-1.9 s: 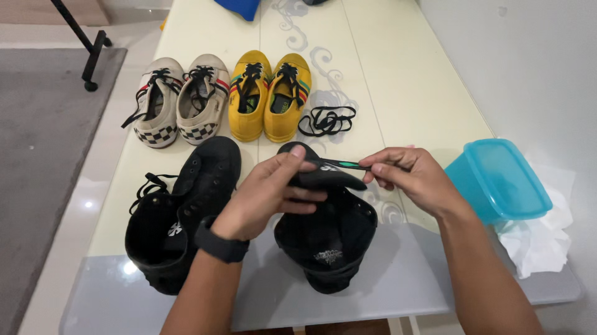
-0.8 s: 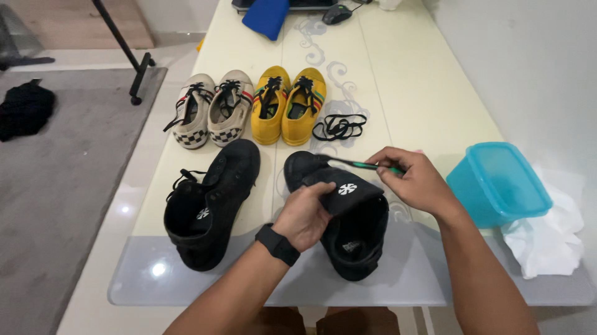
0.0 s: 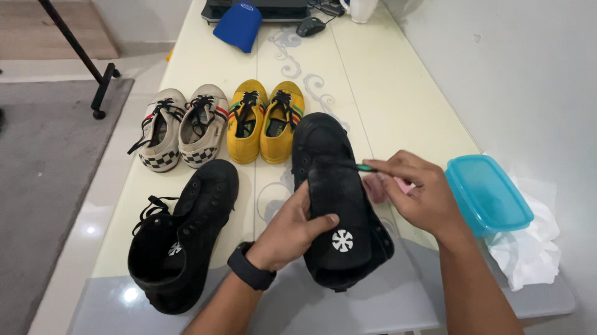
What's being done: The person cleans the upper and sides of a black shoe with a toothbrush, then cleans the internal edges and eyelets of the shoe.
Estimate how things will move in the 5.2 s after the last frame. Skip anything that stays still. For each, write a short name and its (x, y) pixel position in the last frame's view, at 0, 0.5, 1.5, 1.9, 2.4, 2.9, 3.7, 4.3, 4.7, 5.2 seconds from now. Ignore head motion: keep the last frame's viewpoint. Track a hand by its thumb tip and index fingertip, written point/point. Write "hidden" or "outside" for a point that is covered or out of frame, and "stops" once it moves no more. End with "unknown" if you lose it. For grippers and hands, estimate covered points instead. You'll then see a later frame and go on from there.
unlaced black high-top shoe: (338, 197) (337, 198) (331, 200) (337, 201) (334, 200) (331, 199) (329, 199) (323, 199) (320, 188) (303, 190)
black and green toothbrush: (368, 168) (379, 165) (379, 161) (366, 163) (373, 164) (360, 190) (359, 221) (361, 199) (351, 212) (345, 214)
left hand: (342, 226)/(339, 182) (338, 229)/(336, 181) (323, 218)/(330, 183) (331, 221)/(339, 187) (328, 220)/(338, 189) (315, 212)/(329, 178) (320, 202)/(328, 183) (310, 200)/(321, 183) (308, 188)/(319, 171) (289, 194)/(298, 176)
right hand: (382, 182)/(367, 168) (399, 175)/(384, 167) (398, 173)/(385, 162) (394, 177)/(370, 163) (395, 171)/(375, 165) (381, 196)/(364, 187) (382, 222)/(352, 225) (381, 199)/(359, 197) (367, 209)/(350, 207) (359, 210)/(345, 209)

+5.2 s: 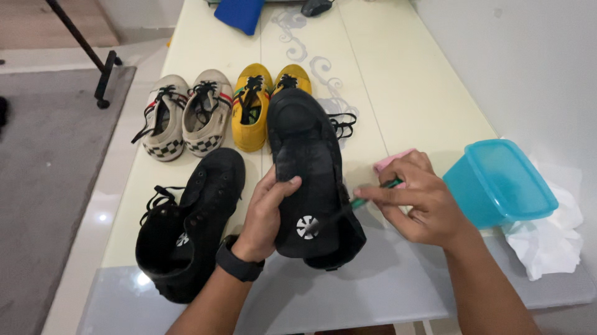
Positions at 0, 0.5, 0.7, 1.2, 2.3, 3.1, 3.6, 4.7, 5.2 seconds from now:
unlaced black high-top shoe: (312, 179) (309, 177) (313, 179) (310, 179) (329, 182) (329, 182) (322, 179) (329, 181) (329, 184)
black and green toothbrush: (356, 204) (366, 206) (373, 190) (376, 200) (368, 197) (366, 218) (357, 236) (389, 163) (378, 180)
left hand: (297, 184)/(306, 164) (291, 180)/(305, 162) (294, 183)/(309, 163) (296, 179)/(311, 158) (307, 205)/(331, 168) (323, 198)/(333, 174) (315, 191)/(325, 167) (317, 197)/(330, 171) (315, 198)/(332, 178)
right hand: (371, 200)/(357, 199) (382, 203)/(370, 203) (395, 192)/(379, 188) (392, 199)/(378, 196) (387, 197)/(371, 195) (399, 216)/(366, 216) (383, 225)/(358, 229) (414, 167)/(389, 161) (399, 183)/(382, 174)

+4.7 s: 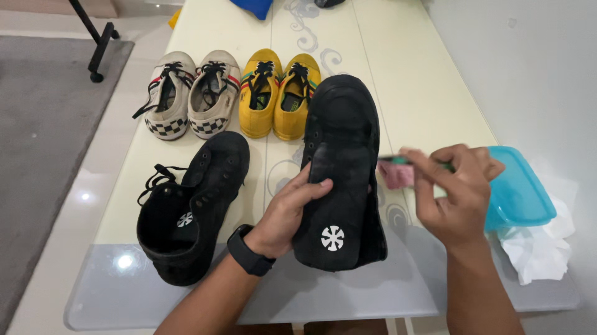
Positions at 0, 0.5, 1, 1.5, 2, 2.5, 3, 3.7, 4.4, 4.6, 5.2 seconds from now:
black and green toothbrush: (403, 160) (390, 175) (391, 166) (393, 165) (391, 155) (387, 159) (355, 226) (377, 229) (403, 190) (399, 177) (392, 158)
left hand: (329, 188)/(342, 163) (327, 189)/(344, 170) (333, 198)/(352, 169) (319, 190)/(336, 159) (315, 188)/(333, 159) (314, 185)/(336, 158) (313, 167)/(340, 157) (342, 189)/(351, 172) (333, 183)/(344, 164) (330, 182)/(343, 163) (341, 194)/(353, 169)
right hand: (426, 166)/(403, 158) (411, 181)/(396, 170) (412, 169)/(393, 158) (418, 174)/(401, 163) (414, 169)/(398, 156) (411, 169)/(392, 155) (384, 222)/(357, 222) (405, 218)/(376, 220) (422, 191)/(407, 186) (422, 184)/(403, 173) (415, 171)/(401, 158)

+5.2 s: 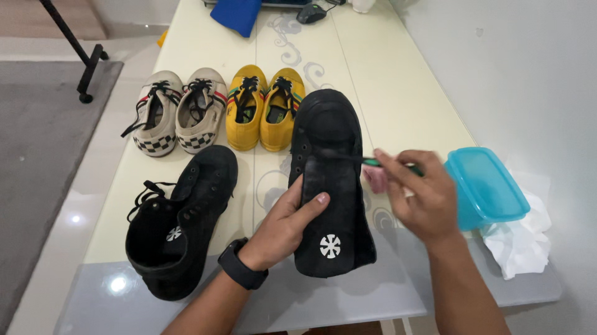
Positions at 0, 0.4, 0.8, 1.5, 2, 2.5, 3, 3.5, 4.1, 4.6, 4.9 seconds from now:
unlaced black high-top shoe: (330, 182) (329, 182) (338, 185) (329, 181) (331, 184) (322, 179) (328, 178) (330, 181) (328, 181) (323, 179) (316, 179)
black and green toothbrush: (371, 162) (370, 158) (393, 147) (376, 154) (366, 166) (384, 162) (363, 174) (361, 173) (380, 172) (382, 187) (371, 194)
left hand: (324, 199)/(334, 175) (322, 198)/(333, 173) (330, 202)/(338, 171) (326, 196)/(333, 169) (322, 196)/(335, 175) (315, 191)/(323, 164) (323, 212)/(329, 170) (328, 221)/(337, 177) (321, 219)/(329, 178) (303, 190)/(318, 164) (293, 179)/(313, 161)
right hand: (393, 173)/(379, 162) (397, 170)/(383, 160) (417, 162)/(402, 145) (405, 169)/(383, 154) (386, 174)/(369, 163) (402, 172)/(392, 162) (378, 182)/(368, 171) (383, 179)/(366, 171) (406, 177)/(389, 168) (398, 189)/(388, 184) (386, 195)/(375, 191)

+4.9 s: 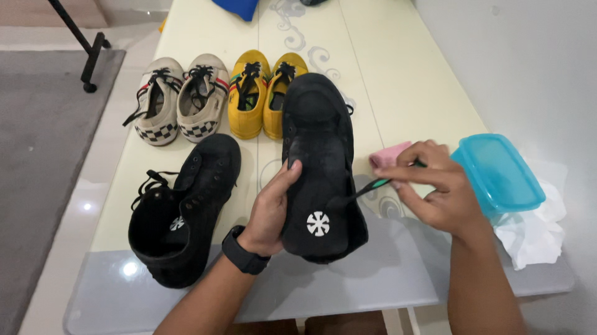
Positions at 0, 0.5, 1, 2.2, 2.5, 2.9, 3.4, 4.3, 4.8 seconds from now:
unlaced black high-top shoe: (320, 168) (323, 167) (323, 168) (316, 168) (318, 176) (335, 200) (341, 201) (349, 206) (351, 206)
black and green toothbrush: (377, 184) (374, 192) (369, 208) (377, 192) (393, 161) (416, 151) (378, 160) (373, 133) (377, 129)
left hand: (296, 169)/(317, 150) (309, 175)/(320, 151) (306, 173)/(325, 154) (299, 168)/(315, 148) (289, 154)/(310, 143) (303, 174)/(286, 153) (307, 164)/(283, 144) (324, 175)/(325, 154) (324, 177)/(326, 146)
right hand: (393, 185)/(382, 181) (387, 193)/(378, 188) (377, 209)/(371, 205) (340, 266)/(359, 162) (368, 204)/(359, 167) (387, 195)/(385, 178) (369, 202)/(366, 192) (388, 142)/(382, 132) (394, 140)/(387, 133)

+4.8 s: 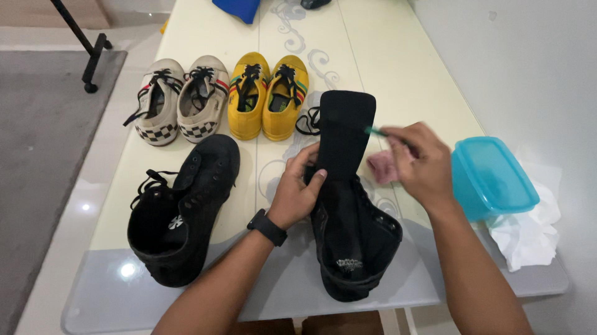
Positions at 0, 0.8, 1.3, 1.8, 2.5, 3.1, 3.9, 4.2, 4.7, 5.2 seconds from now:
black and green toothbrush: (375, 131) (381, 124) (391, 126) (382, 141) (367, 165) (376, 158) (365, 156) (369, 151) (371, 144) (373, 127)
left hand: (323, 177)/(325, 148) (326, 168)/(328, 147) (323, 168)/(326, 144) (319, 166)/(324, 150) (313, 162)/(304, 135) (317, 163)/(319, 140) (313, 163)/(316, 139) (321, 169)/(317, 140) (320, 168)/(319, 141) (322, 169)/(322, 142)
right hand: (392, 142)/(385, 135) (401, 145)/(393, 129) (405, 142)/(396, 130) (405, 152)/(392, 143) (381, 172)/(373, 168) (395, 164)/(385, 158) (386, 165)/(372, 155) (386, 163)/(376, 151) (383, 156)/(377, 144) (388, 145)/(383, 133)

